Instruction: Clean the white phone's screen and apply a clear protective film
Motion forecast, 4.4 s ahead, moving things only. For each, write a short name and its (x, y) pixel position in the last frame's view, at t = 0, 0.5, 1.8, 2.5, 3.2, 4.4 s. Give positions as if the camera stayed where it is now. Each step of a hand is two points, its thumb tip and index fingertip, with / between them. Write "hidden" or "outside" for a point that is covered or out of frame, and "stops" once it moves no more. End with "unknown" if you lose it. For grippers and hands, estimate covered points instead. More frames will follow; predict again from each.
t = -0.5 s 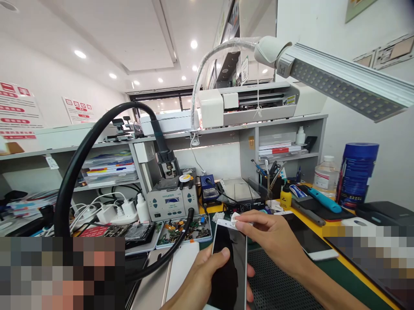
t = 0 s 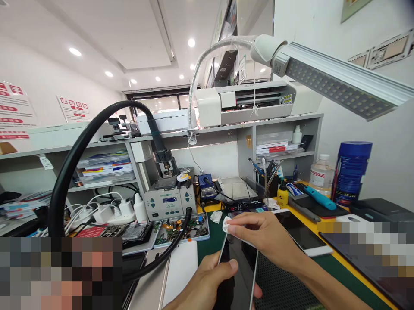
white smartphone: (237, 274) (224, 265) (247, 285) (227, 285) (211, 254) (198, 235)
white cleaning wipe: (227, 225) (237, 220) (228, 247) (238, 235) (236, 249) (214, 267)
left hand: (240, 256)/(248, 269) (226, 240)/(243, 267) (245, 279)/(250, 285) (237, 269)/(244, 281) (211, 233)/(218, 238) (195, 220)/(203, 221)
right hand: (229, 228)/(226, 229) (236, 221)/(232, 221) (230, 249)/(229, 252) (240, 236)/(243, 240) (225, 237)/(238, 245) (219, 275)/(217, 284)

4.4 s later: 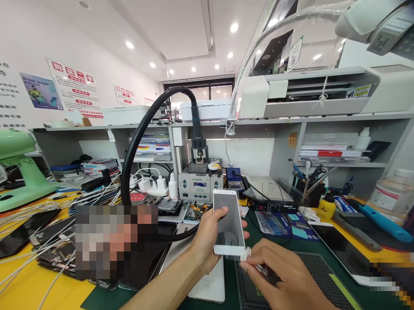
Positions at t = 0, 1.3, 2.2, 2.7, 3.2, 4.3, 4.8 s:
white smartphone: (228, 222) (233, 227) (241, 234) (246, 253) (240, 246) (235, 244) (237, 247)
white cleaning wipe: (246, 255) (227, 263) (231, 251) (248, 219) (281, 265) stops
left hand: (227, 207)/(234, 210) (229, 214)/(246, 221) (233, 210)/(251, 223) (246, 219)/(264, 236) (243, 222)/(257, 234) (236, 215)/(248, 228) (241, 219)/(250, 231)
right hand: (250, 263)/(249, 271) (239, 276)/(225, 270) (230, 250)/(223, 252) (254, 218)/(249, 222) (281, 218)/(285, 241) (331, 195)/(317, 192) (313, 199)/(312, 198)

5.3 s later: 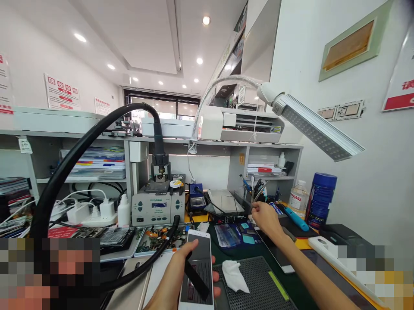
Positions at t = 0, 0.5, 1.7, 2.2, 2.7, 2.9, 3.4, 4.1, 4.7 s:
left hand: (201, 239)/(211, 249) (201, 241)/(214, 250) (205, 242)/(216, 245) (204, 243)/(216, 245) (201, 239)/(219, 261) (202, 239)/(220, 262) (199, 238)/(215, 252) (198, 237)/(207, 238) (199, 240)/(213, 245)
right hand: (250, 208)/(252, 204) (248, 210)/(250, 207) (250, 214)/(252, 212) (247, 214)/(249, 213) (235, 217)/(230, 213) (238, 217)/(232, 215) (217, 217)/(216, 207) (219, 216)/(217, 210) (233, 198)/(228, 197)

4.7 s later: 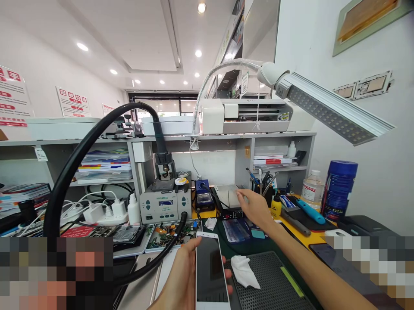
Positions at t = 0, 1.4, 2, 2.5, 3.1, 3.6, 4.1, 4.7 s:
white smartphone: (211, 271) (242, 291) (245, 302) (245, 302) (249, 302) (243, 296) stops
white cleaning wipe: (244, 271) (244, 271) (244, 271) (227, 235) stops
clear protective film: (228, 196) (250, 189) (245, 194) (246, 191) (244, 195) (246, 194) (202, 227) (181, 235)
left hand: (204, 237)/(220, 242) (221, 279)/(227, 273) (228, 276)/(219, 291) (225, 233)/(225, 235) outside/(246, 273) outside/(230, 253) (182, 232)/(180, 226) (196, 236)/(196, 235)
right hand: (239, 193)/(234, 192) (274, 190)/(271, 186) (266, 194)/(263, 191) (268, 192)/(266, 189) (268, 192)/(266, 190) (268, 192)/(264, 189) (243, 217)/(234, 218) (253, 205)/(251, 205)

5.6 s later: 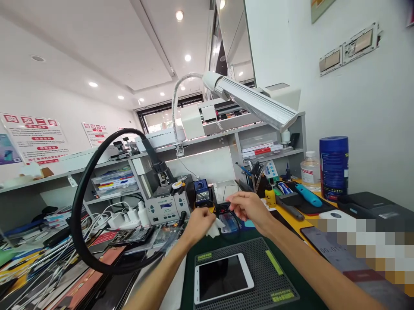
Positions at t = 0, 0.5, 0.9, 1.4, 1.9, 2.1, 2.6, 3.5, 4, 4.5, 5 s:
white cleaning wipe: (215, 226) (202, 249) (198, 248) (204, 241) (208, 238) (209, 239) (208, 252) (209, 249) (211, 244) (210, 276) (209, 275)
left hand: (215, 217)/(212, 223) (200, 236)/(200, 236) (198, 237)/(197, 235) (203, 231)/(202, 233) (202, 228)/(198, 239) (201, 226)/(197, 241) (202, 232)/(193, 252) (208, 234)/(201, 244) (196, 214)/(212, 233) (189, 210)/(195, 223) (186, 210)/(193, 224)
right hand: (230, 199)/(227, 203) (212, 247)/(206, 248) (204, 249)/(208, 254) (213, 237)/(217, 242) (220, 232)/(222, 238) (222, 233)/(223, 239) (211, 253)/(221, 251) (218, 242)/(233, 252) (207, 235)/(217, 251) (215, 290)/(208, 271) outside/(199, 274)

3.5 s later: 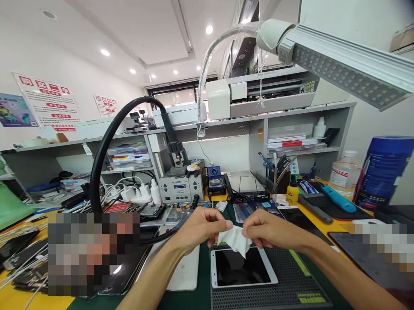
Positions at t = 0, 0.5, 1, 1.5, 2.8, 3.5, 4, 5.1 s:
white cleaning wipe: (235, 239) (236, 234) (232, 266) (228, 263) (252, 253) (263, 261) (264, 262) (217, 274)
left hand: (236, 225)/(225, 233) (223, 201)/(237, 223) (212, 195)/(215, 210) (208, 195)/(214, 210) (222, 214)/(215, 232) (224, 220)/(210, 239) (226, 223)/(216, 245) (226, 218)/(219, 241)
right hand: (243, 234)/(262, 247) (233, 225)/(241, 242) (237, 281)/(228, 259) (222, 303)/(215, 260) (253, 284)/(247, 248) (266, 296)/(256, 255) (265, 301)/(257, 258) (204, 309)/(205, 268)

